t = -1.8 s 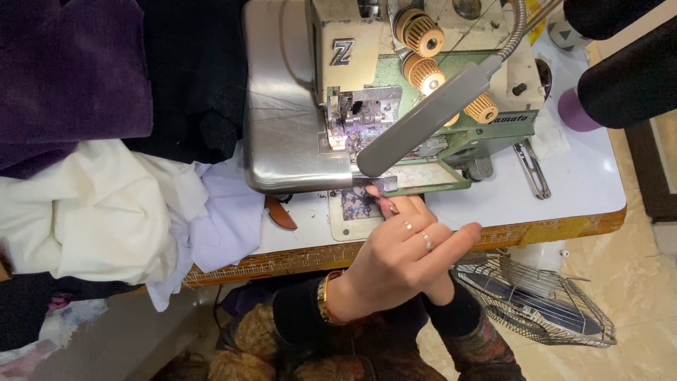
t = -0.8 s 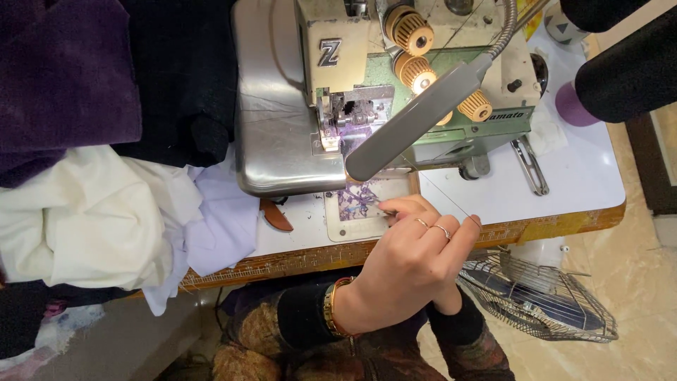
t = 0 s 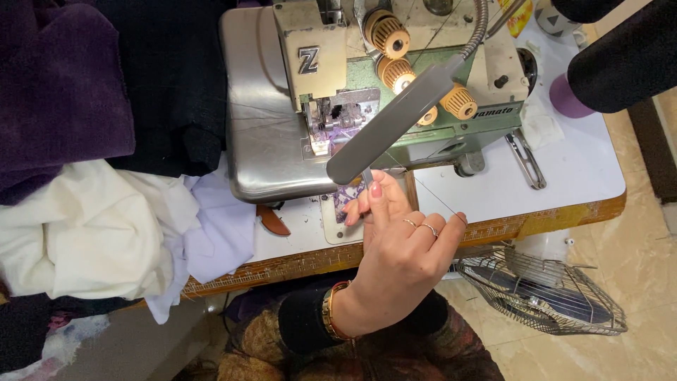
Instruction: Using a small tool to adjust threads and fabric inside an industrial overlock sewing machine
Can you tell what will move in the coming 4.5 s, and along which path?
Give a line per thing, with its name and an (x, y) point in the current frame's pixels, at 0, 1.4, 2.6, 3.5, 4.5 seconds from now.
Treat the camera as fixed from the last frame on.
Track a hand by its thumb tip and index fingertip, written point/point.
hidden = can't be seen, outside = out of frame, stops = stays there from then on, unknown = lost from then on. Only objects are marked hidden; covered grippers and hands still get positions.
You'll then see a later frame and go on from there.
metal tweezers: (368, 180) (355, 180) (343, 175) (364, 183) (360, 179)
thin black thread: (438, 198) (441, 200) (445, 211) (439, 211) (438, 210)
right hand: (385, 191)/(372, 176) (404, 193)/(400, 187) (409, 208)/(403, 202) (388, 185)/(378, 175) (385, 199)/(370, 185)

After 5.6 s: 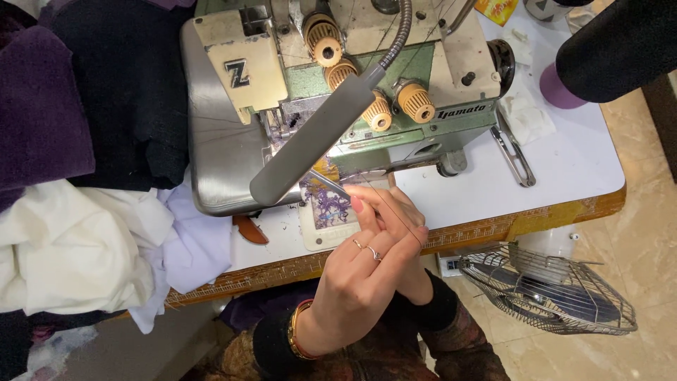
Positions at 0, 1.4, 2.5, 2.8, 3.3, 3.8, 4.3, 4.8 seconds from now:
metal tweezers: (334, 187) (318, 206) (321, 206) (334, 199) (336, 202) (323, 182) (327, 180) (330, 186)
right hand: (359, 204)/(344, 190) (319, 197)/(311, 209) (321, 197)/(317, 215) (335, 191)/(331, 212) (349, 212)/(346, 235) (364, 191)/(356, 214) (356, 182)/(354, 204) (342, 188)/(341, 212)

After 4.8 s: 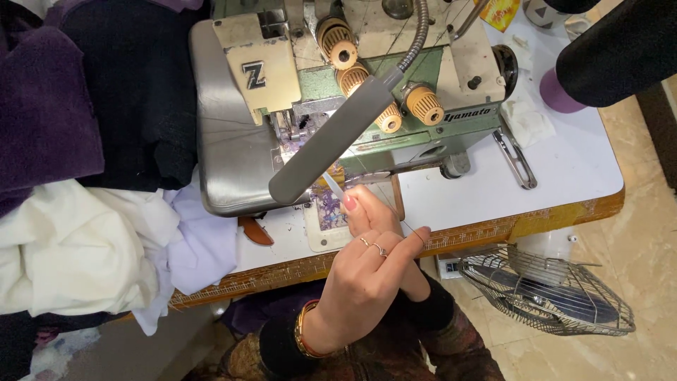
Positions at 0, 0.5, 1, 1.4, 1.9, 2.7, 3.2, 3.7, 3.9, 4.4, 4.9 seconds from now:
metal tweezers: (335, 188) (338, 202) (342, 186) (346, 183) (351, 191) (345, 183) (347, 182) (346, 183) (343, 184) (343, 183) (343, 189)
thin black thread: (409, 226) (409, 229) (415, 235) stops
right hand: (347, 191)/(346, 214) (363, 195)/(366, 221) (349, 190)/(356, 209) (353, 186)/(357, 205) (350, 197)/(356, 216) (360, 191)/(362, 219) (367, 193)/(369, 219) (362, 191)/(368, 221) (362, 190)/(362, 216) (356, 189)/(366, 217) (360, 201)/(374, 228)

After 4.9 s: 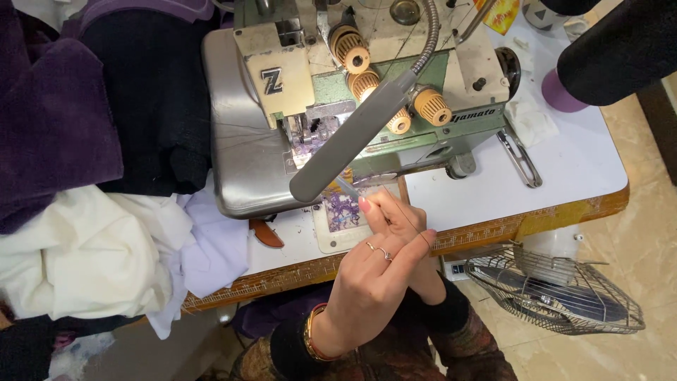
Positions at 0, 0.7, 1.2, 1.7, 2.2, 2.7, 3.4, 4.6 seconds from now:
metal tweezers: (349, 190) (351, 189) (346, 197) (357, 193) (347, 198) (344, 206) (360, 198) (374, 209)
thin black thread: (421, 233) (405, 225) (399, 225) (402, 225) (409, 226) (409, 228) (414, 227) (416, 230)
left hand: (412, 244)/(429, 232) (384, 243)/(417, 232) (392, 239)/(410, 231) (400, 240)/(414, 231) (408, 243)/(422, 232) (406, 244)/(423, 235) (419, 246)/(424, 243) (410, 248)/(427, 245)
right hand: (366, 202)/(380, 228) (357, 211)/(351, 232) (371, 211)/(368, 225) (390, 226)/(387, 239) (388, 220)/(385, 237) (370, 206)/(369, 226) (377, 201)/(385, 216) (392, 212)/(399, 228)

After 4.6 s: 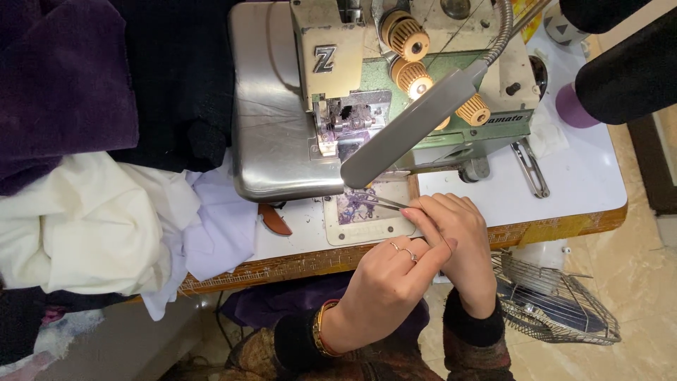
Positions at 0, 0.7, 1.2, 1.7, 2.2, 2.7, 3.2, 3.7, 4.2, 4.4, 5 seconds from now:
metal tweezers: (389, 204) (396, 198) (394, 196) (389, 191) (399, 188) (356, 203) (376, 198) (472, 192) (456, 220) (437, 246) (435, 241)
green hinged machine cover: (421, 156) (421, 156) (421, 156) (421, 156) (421, 156) (421, 156) (421, 156) (423, 157) (410, 184) (405, 192) (401, 198)
thin black thread: (437, 229) (438, 226) (443, 232) (440, 231) (438, 230) (440, 236) (437, 233) (398, 217) (374, 224) (384, 230) hidden
left hand: (430, 246)/(448, 244) (425, 242)/(450, 238) (433, 247)/(453, 241) (429, 246)/(452, 240) (429, 245)/(450, 236) (436, 251)/(452, 238) (429, 246)/(447, 241) (398, 251)/(416, 245) (383, 246)/(387, 238) (394, 248)/(400, 243) (411, 294)/(420, 305)
right hand: (408, 209)/(412, 225) (416, 204)/(419, 216) (412, 203)/(413, 215) (406, 195)/(419, 217) (416, 203)/(414, 206) (382, 216)/(381, 216) (387, 224)/(386, 211) (454, 176)/(475, 158) (444, 195)/(447, 187) (437, 212)/(445, 204) (431, 215)/(435, 225)

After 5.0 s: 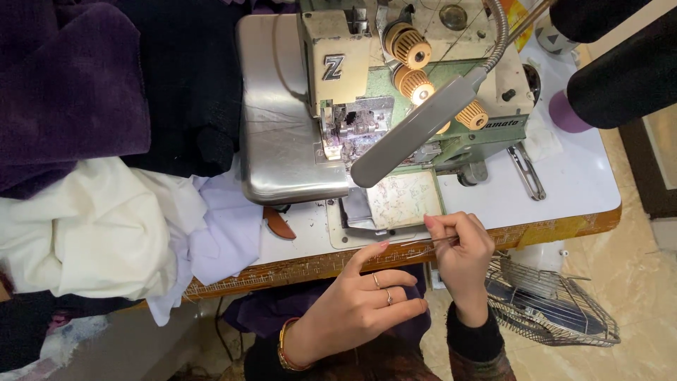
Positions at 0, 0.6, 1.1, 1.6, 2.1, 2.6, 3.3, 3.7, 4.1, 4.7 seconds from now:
metal tweezers: (434, 243) (429, 242) (454, 204) (396, 184) (387, 185) hidden hidden hidden (385, 180) (375, 167)
thin black thread: hidden hidden hidden (347, 277) (347, 280) (353, 285) (359, 288) stops
left hand: (412, 294)/(421, 305) (389, 280)/(394, 288) (427, 284)/(437, 290) (364, 301)/(373, 304) (360, 297)/(372, 300) (363, 299)/(378, 302) (365, 298)/(381, 301) stops
right hand: (429, 218)/(433, 227) (423, 219)/(425, 223) (450, 216)/(445, 203) (394, 193)/(394, 185) (388, 193)/(394, 207) (397, 190)/(408, 207) (394, 189)/(405, 198) (393, 189)/(405, 199) (393, 192)/(398, 201) (386, 190)/(396, 202)

